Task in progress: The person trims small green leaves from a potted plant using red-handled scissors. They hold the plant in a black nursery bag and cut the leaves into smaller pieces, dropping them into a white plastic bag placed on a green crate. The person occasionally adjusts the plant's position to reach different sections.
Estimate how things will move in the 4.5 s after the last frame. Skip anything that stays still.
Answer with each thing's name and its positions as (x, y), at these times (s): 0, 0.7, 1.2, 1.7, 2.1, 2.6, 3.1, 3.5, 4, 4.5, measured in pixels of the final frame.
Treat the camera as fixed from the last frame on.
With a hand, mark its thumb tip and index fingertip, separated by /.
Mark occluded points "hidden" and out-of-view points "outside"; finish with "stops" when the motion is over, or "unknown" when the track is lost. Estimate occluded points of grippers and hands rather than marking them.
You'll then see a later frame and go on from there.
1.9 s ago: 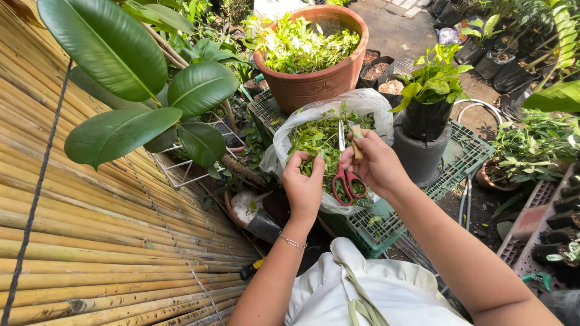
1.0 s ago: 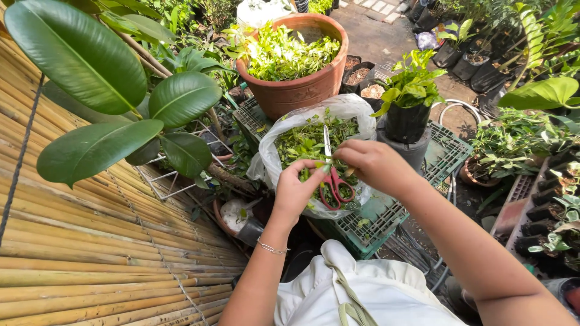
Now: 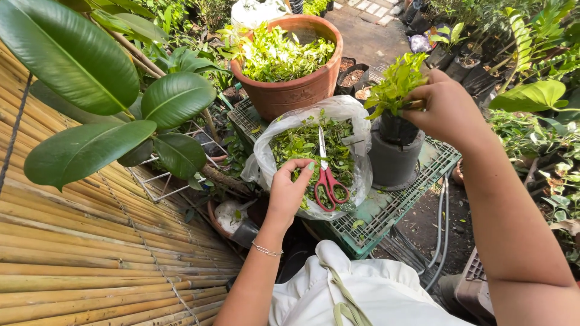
small wooden stick: (417, 104) (423, 100) (423, 102) (411, 114) (423, 104) (328, 155) (299, 158) (299, 154) (310, 162) (325, 167)
leafy green cutting: hidden hidden hidden hidden hidden (306, 171) (283, 175) (282, 171) (285, 182) (292, 189)
left hand: (312, 167)/(314, 164) (312, 168)/(318, 167) (313, 168)/(319, 168) (310, 169)/(320, 168) (311, 172)/(302, 157) (312, 179)/(302, 161) (286, 182)/(273, 161) (282, 181)/(269, 165) (276, 193)/(274, 185) (284, 197)/(282, 186)
right hand: (405, 116)/(407, 103) (408, 110)/(415, 98) (404, 111)/(410, 100) (398, 126)/(401, 111) (402, 112)/(411, 99) (315, 166)/(310, 170) (281, 161)/(283, 162) (285, 156)/(286, 157) (298, 166)/(296, 170) (308, 172)/(308, 172)

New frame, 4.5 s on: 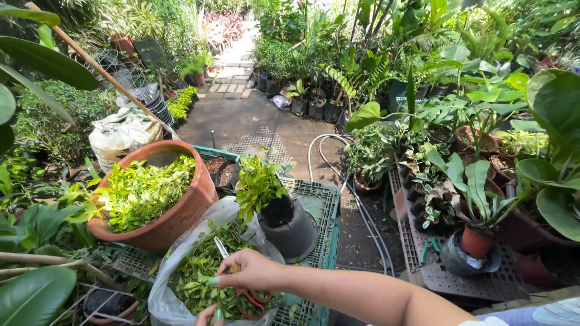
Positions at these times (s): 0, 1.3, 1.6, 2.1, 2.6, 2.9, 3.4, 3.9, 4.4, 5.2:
small wooden stick: (233, 269) (239, 271) (234, 296) (231, 293) (232, 295) (232, 288) (227, 284) (227, 279) (219, 285) (233, 259)
leafy green cutting: (217, 300) outside outside (222, 317) outside (236, 324) (231, 319) (242, 316) (222, 313) (235, 314)
left hand: (218, 305)/(212, 295) (213, 305)/(215, 300) (212, 302)/(215, 300) (210, 297)/(211, 295) (211, 297)/(217, 297) (217, 294)/(224, 291) (210, 295)/(218, 288) (217, 294)/(229, 291) (201, 298)/(201, 297) (219, 295)/(219, 299)
right hand: (217, 285)/(219, 283) (232, 266)/(231, 268) (231, 286)/(223, 298) (226, 286)/(225, 298) (227, 285)/(229, 297) (227, 280)/(229, 292) (224, 275)/(224, 288) (229, 271)/(224, 281) (218, 280)/(214, 287) (231, 250)/(234, 263)

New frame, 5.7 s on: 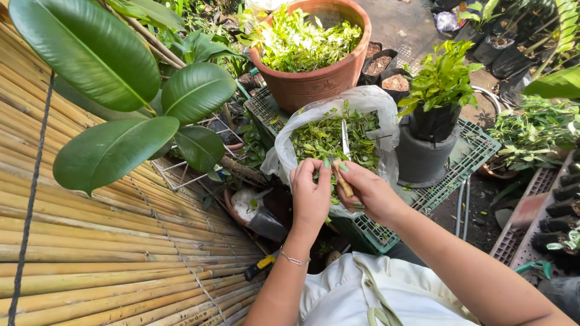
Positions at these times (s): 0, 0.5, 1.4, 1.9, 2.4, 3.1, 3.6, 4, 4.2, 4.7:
small wooden stick: (343, 180) (339, 165) (350, 179) (335, 172) (363, 156) (359, 176) (365, 145) (375, 171) (381, 182) (546, 51)
leafy green cutting: (333, 188) (334, 196) (329, 202) (329, 199) (337, 207) (339, 208) (350, 216) (366, 199) (366, 194) (530, 22)
left hand: (327, 166)/(324, 169) (324, 166)/(319, 171) (328, 170)/(333, 175) (320, 167)/(328, 170) (336, 173)/(343, 182) (337, 172)/(343, 181) (351, 179)/(356, 188) (340, 176)/(343, 174) (335, 174)/(338, 172) (339, 180)/(343, 172)
right hand: (344, 169)/(339, 178) (339, 157)/(336, 166) (350, 168)/(343, 178) (336, 160)/(329, 172) (364, 140)/(356, 149) (356, 163)/(350, 176) (367, 135)/(360, 143) (360, 177)/(357, 166) (355, 191)/(350, 176) (505, 54)/(511, 43)

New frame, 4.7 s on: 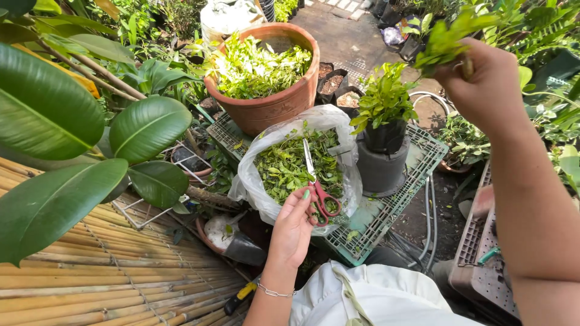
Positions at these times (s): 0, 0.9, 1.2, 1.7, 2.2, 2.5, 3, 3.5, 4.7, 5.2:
small wooden stick: (467, 66) (448, 60) (429, 73) (420, 91) (423, 88) (410, 100) (403, 103) (401, 105) (411, 99) (440, 121)
leafy green cutting: (449, 42) (427, 40) (410, 53) (397, 78) (400, 76) (391, 85) (383, 86) (386, 88) (386, 90) hidden
left hand: (305, 198)/(309, 190) (303, 198)/(304, 191) (305, 198)/(305, 193) (305, 198)/(306, 193) (300, 203)/(303, 195) (297, 203)/(300, 197) (294, 205)/(298, 198) (275, 206)/(280, 203) (289, 206)/(294, 199) (297, 201)/(301, 196)
right hand: (434, 70)/(438, 61) (423, 71)/(431, 66) (411, 86)/(415, 77) (405, 104)/(409, 102) (404, 98)/(416, 93) (400, 107)/(406, 105) (393, 108)/(402, 108) (395, 109)/(397, 105) (396, 104)/(404, 104) (423, 109)/(429, 118)

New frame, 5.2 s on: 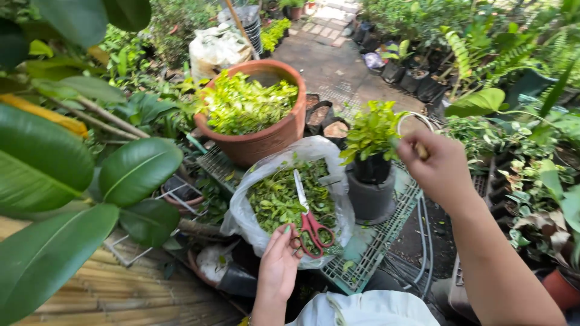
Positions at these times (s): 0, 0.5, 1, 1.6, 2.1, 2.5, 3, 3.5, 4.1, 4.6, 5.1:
small wooden stick: (420, 150) (388, 162) (416, 144) (417, 135) (417, 137) (410, 134) (406, 119) (407, 118) (378, 155) (350, 189) (329, 203)
left hand: (285, 232)/(289, 226) (285, 232)/(288, 227) (283, 232)/(286, 227) (282, 229)/(287, 224) (285, 230)/(288, 224) (285, 229)/(289, 223) (292, 221)/(293, 212) (368, 158)/(370, 149) (355, 161)/(372, 144) (277, 198)/(279, 199) (280, 191)/(281, 188)
right hand: (403, 140)/(410, 147) (372, 163)/(380, 152) (404, 145)/(400, 138) (405, 135)/(405, 131) (409, 142)/(407, 138) (395, 143)/(401, 119) (387, 144)/(382, 136) (388, 140)/(385, 133) (385, 121)/(382, 96) (342, 198)/(329, 170) (313, 213)/(308, 194)

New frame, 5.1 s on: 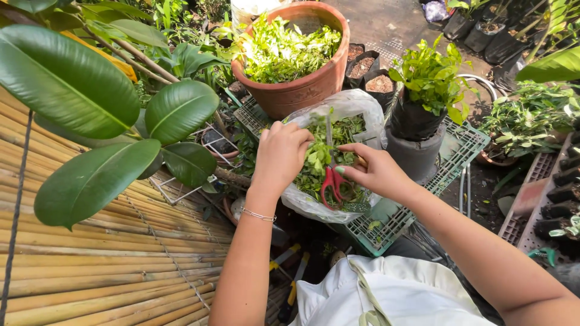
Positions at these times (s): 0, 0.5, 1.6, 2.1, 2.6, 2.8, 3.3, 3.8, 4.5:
red-handled scissors: (331, 168) (341, 180) (334, 170) (334, 170) (334, 170) (335, 170) (348, 165) (369, 163) (336, 182)
small wooden stick: (360, 162) (354, 162) (401, 135) (373, 145) (356, 190) (353, 193) (383, 172) (411, 179) (374, 203)
branched leafy sprig: (316, 151) (311, 146) (313, 145) (295, 170) (307, 178) (312, 170) (323, 146) (301, 128) (331, 135)
left hand: (310, 143)/(311, 141) (288, 138)/(289, 134) (286, 150)/(291, 144) (326, 160)/(325, 158) (308, 151)/(313, 150) (306, 154)/(307, 150) (298, 154)/(295, 144) (277, 154)/(267, 140) (309, 160)/(302, 147)
right hand: (343, 170)/(339, 151) (338, 169)/(349, 167) (373, 131)/(370, 124) (352, 150)/(344, 148) (347, 202)/(362, 194) (342, 204)/(356, 199) (368, 186)/(362, 180) (395, 180)/(387, 187) (356, 219)/(356, 210)

